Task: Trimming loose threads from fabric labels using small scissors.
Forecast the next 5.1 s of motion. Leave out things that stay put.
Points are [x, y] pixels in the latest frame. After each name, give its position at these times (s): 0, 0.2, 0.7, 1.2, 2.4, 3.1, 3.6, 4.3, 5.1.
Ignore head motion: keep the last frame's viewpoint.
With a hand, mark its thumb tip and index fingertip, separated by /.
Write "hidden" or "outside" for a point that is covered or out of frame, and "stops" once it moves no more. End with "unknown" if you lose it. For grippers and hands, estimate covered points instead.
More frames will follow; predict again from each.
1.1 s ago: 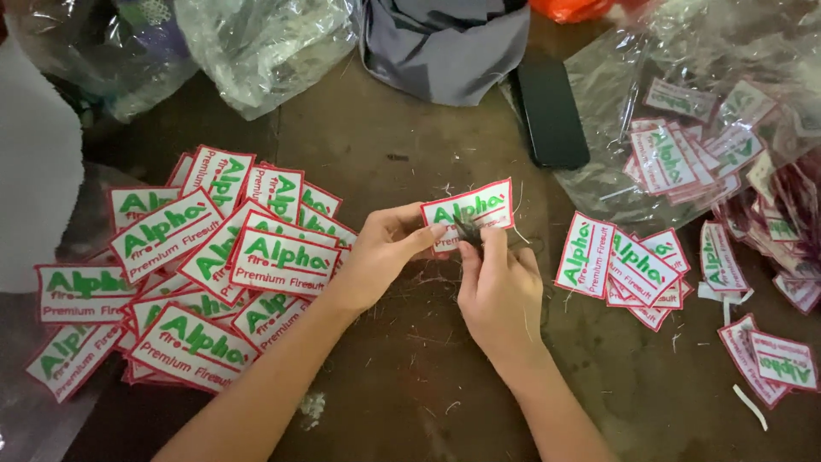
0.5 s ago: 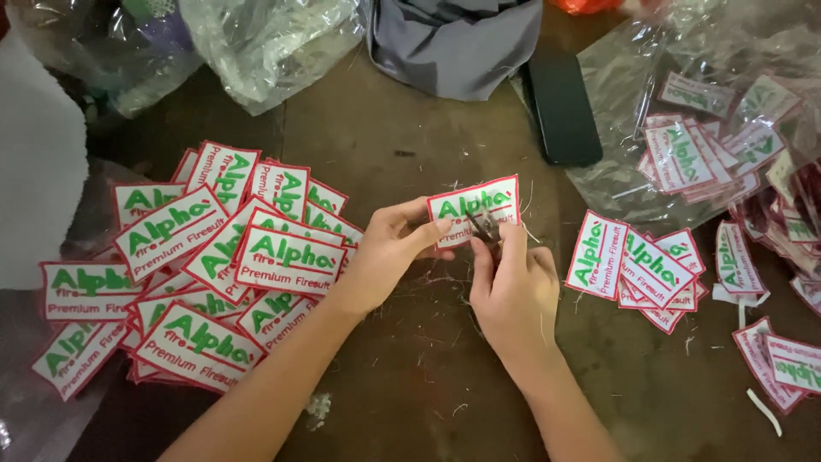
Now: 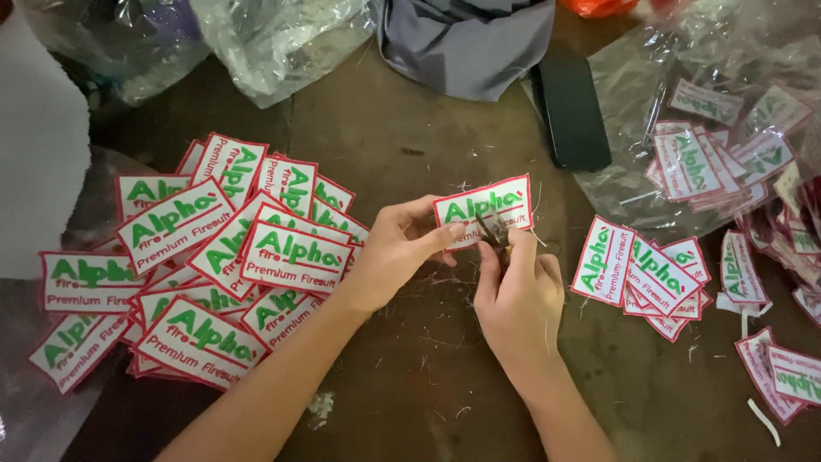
red-bordered Alpha fabric label: [484, 212] [484, 211] [485, 213] [483, 218] [467, 196] [469, 192] [464, 193] [467, 193] [474, 194]
left hand: [466, 230]/[472, 203] [465, 231]/[473, 208] [462, 228]/[470, 205] [463, 231]/[471, 206] [434, 199]/[448, 201] [437, 203]/[448, 186] [461, 219]/[454, 190] [457, 217]/[451, 187] [451, 213]/[465, 204]
right hand: [487, 244]/[504, 245] [488, 242]/[504, 241] [503, 242]/[510, 242] [497, 240]/[499, 246] [488, 242]/[503, 237] [486, 242]/[501, 239] [481, 245]/[497, 243] [487, 244]/[497, 234] [471, 244]/[488, 235]

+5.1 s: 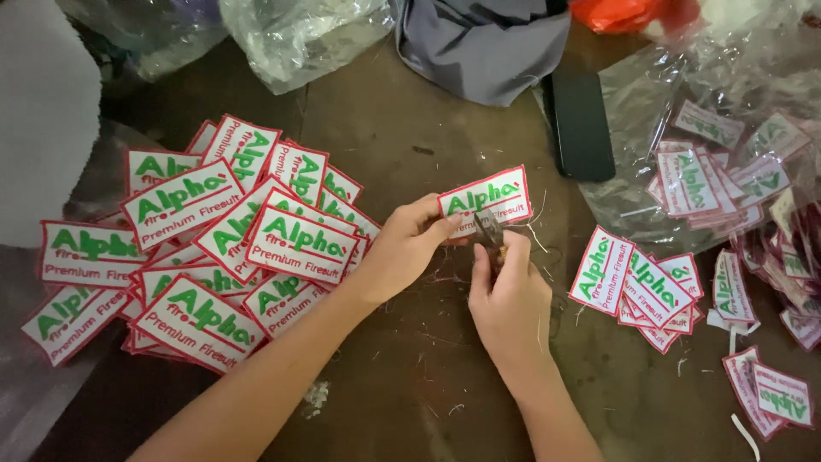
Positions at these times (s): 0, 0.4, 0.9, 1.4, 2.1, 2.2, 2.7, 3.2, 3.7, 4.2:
left hand: [461, 218]/[476, 210] [463, 221]/[470, 209] [471, 225]/[477, 210] [474, 224]/[478, 210] [469, 229]/[474, 211] [471, 230]/[477, 214] [472, 228]/[477, 208] [471, 232]/[478, 208] [474, 228]/[476, 204] [477, 238]/[479, 234]

